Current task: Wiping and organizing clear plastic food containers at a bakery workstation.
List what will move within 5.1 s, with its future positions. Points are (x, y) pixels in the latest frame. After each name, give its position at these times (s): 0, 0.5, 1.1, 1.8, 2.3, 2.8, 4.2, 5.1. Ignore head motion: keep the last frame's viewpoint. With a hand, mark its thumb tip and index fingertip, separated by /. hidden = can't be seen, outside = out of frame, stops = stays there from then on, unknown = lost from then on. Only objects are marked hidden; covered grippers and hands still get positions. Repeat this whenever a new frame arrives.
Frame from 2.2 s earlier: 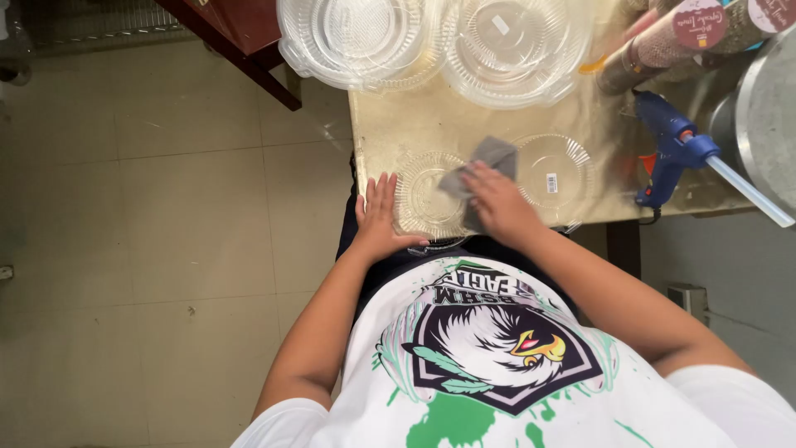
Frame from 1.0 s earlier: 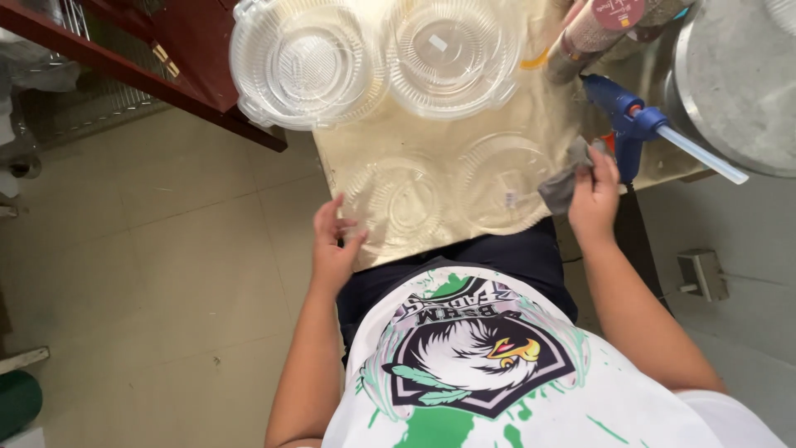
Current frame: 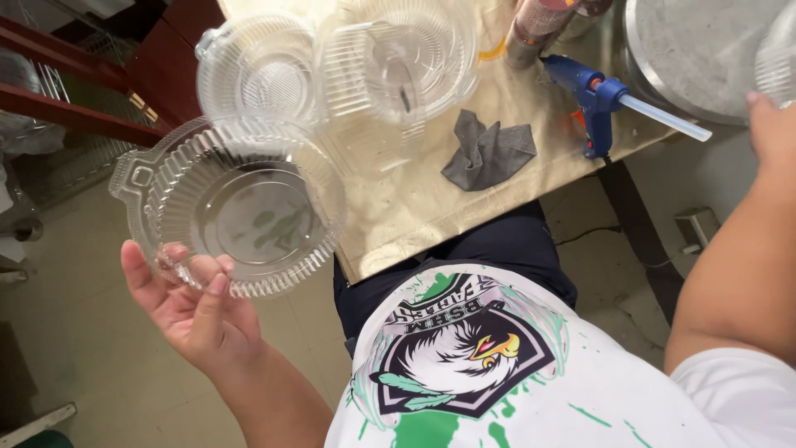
clear plastic clamshell container: (311, 156) (138, 147) (192, 183) (418, 219) (433, 203) (426, 190) (437, 202) (436, 204)
clear plastic clamshell container: (777, 60) (749, 74) (427, 189) (409, 192) (409, 192) (409, 192) (436, 201) (432, 200)
left hand: (221, 280)/(137, 256) (119, 313)/outside (223, 307)/(116, 325) (453, 388)/(480, 284) (306, 253)/(308, 223) (341, 216)/(307, 193) (348, 181)/(349, 181) (343, 188)/(345, 188)
right hand: (763, 89)/(776, 87) (710, 113)/(725, 100) (505, 232)/(493, 201) (539, 312)/(479, 166) (577, 128)/(533, 123) (516, 151)/(528, 119) (498, 128)/(500, 126) (500, 134)/(498, 134)

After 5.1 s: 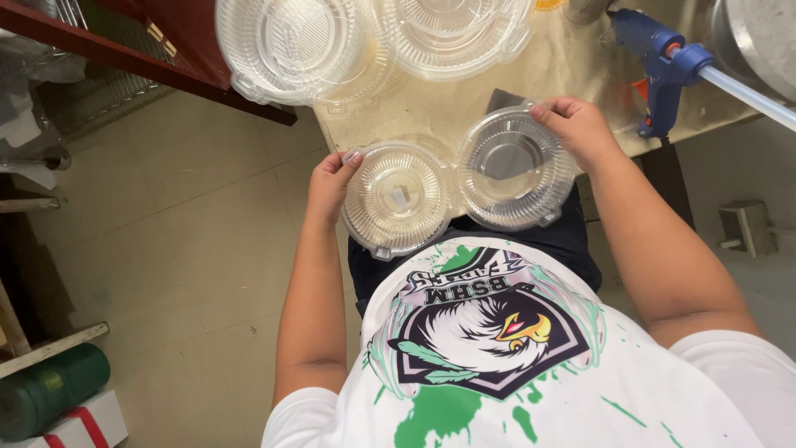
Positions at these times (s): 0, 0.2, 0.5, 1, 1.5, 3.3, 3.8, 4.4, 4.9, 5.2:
gray cleaning cloth: (511, 139) (511, 139) (511, 139) (511, 139) (511, 139) (511, 139) (524, 141) (566, 132) (479, 167) (477, 160)
clear plastic clamshell container: (456, 182) (452, 176) (455, 166) (454, 164) (451, 165) hidden hidden hidden hidden outside
clear plastic clamshell container: (456, 184) (451, 179) (453, 170) (451, 168) (449, 170) hidden hidden hidden hidden outside
clear plastic clamshell container: (376, 60) (376, 60) (376, 60) (376, 60) (376, 60) (376, 54) (389, 136) (429, 173) (438, 176) (435, 176)
left hand: (359, 158)/(362, 157) (356, 152)/(357, 153) (337, 176)/(315, 166) (380, 229)/(383, 237) (377, 228)/(386, 230) (369, 113)/(358, 90) (365, 236)/(354, 229) (390, 252)/(388, 237) (410, 211)/(403, 181) (407, 219)/(399, 182)
right hand: (535, 110)/(532, 109) (531, 106)/(532, 106) (550, 123)/(585, 85) (553, 198)/(545, 201) (548, 196)/(543, 201) unknown

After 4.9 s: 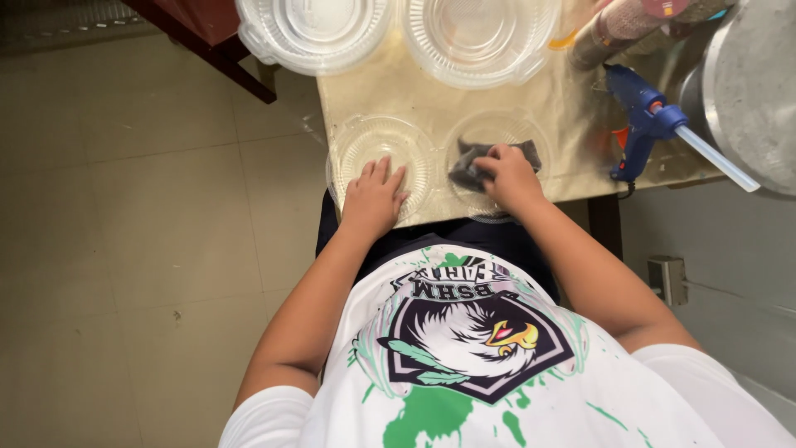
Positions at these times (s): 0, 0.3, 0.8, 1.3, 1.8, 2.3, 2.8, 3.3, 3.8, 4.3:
gray cleaning cloth: (488, 163) (487, 158) (486, 162) (484, 141) (484, 191) (465, 166) (491, 157) (474, 188) (472, 190) (479, 189)
right hand: (486, 180)/(476, 166) (500, 172)/(489, 159) (499, 169)/(489, 163) (495, 156)/(492, 136) (489, 209)/(470, 207) (459, 181)/(456, 159) (497, 163)/(492, 143) (479, 204)/(471, 206) (469, 206)/(476, 199) (479, 209)/(484, 202)

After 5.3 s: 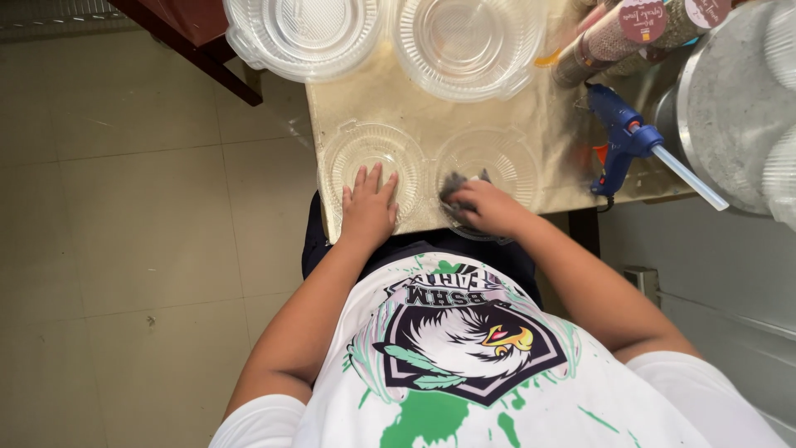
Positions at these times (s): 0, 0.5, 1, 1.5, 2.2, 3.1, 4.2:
gray cleaning cloth: (460, 193) (496, 153) (490, 160) (491, 161) (474, 167) (391, 187) (408, 204)
clear plastic clamshell container: (429, 178) (440, 172) (441, 176) (443, 175) (441, 176) (454, 197) (468, 201)
left hand: (395, 206)/(395, 174) (361, 189)/(339, 150) (384, 222)/(357, 175) (383, 218)/(363, 181) (381, 216)/(362, 179) (383, 207)/(343, 148) (397, 211)/(399, 146)
right hand: (464, 211)/(453, 197) (485, 182)/(494, 149) (466, 204)/(458, 168) (458, 205)/(457, 165) (462, 197)/(460, 173) (407, 235)/(391, 209) (421, 247)/(408, 227)

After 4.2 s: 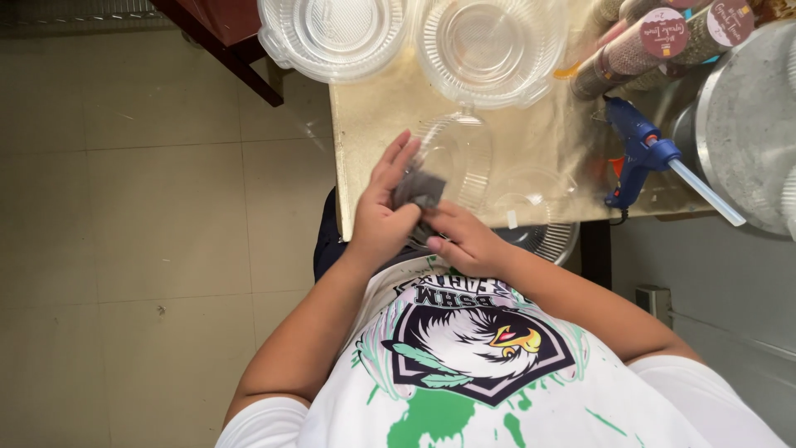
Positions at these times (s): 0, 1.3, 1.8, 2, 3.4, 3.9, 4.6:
gray cleaning cloth: (419, 199) (451, 174) (453, 165) (481, 142) (426, 212) (426, 223) (501, 189)
clear plastic clamshell container: (479, 197) (483, 190) (466, 163) (475, 167) (461, 181) (467, 184) (422, 179)
left hand: (408, 205)/(413, 140) (429, 220)/(443, 159) (425, 211)/(427, 152) (435, 219)/(450, 160) (410, 201)/(399, 148) (412, 198)/(398, 148) (303, 169)/(299, 138)
right hand: (430, 242)/(418, 223) (448, 206)/(436, 170) (442, 209)/(442, 184) (460, 184)/(448, 156) (428, 261)/(420, 224) (422, 270)/(417, 228) (498, 227)/(500, 190)

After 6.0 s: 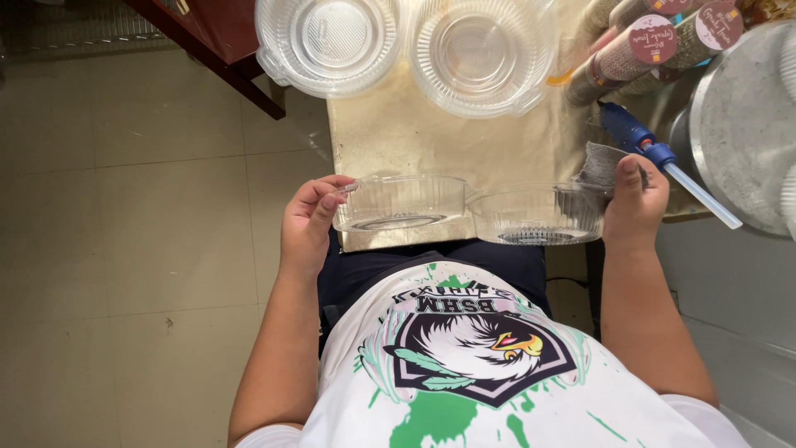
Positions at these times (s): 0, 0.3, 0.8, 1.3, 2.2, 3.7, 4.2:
gray cleaning cloth: (606, 169) (598, 175) (603, 168) (596, 177) (673, 132) (475, 155) (457, 188)
clear plastic clamshell container: (469, 209) (464, 212) (472, 206) (476, 214) (444, 152) (452, 123) (441, 116)
left hand: (330, 199)/(341, 201) (329, 197)/(339, 198) (342, 210)/(347, 210) (364, 245)/(386, 228) (317, 191)/(353, 183) (365, 197)/(393, 187) (333, 186)/(364, 174)
right hand: (635, 167)/(624, 188) (622, 167)/(617, 192) (632, 158)/(615, 171) (628, 156)/(610, 179) (708, 164)/(696, 117) (435, 241)/(443, 167) (428, 260)/(424, 211)

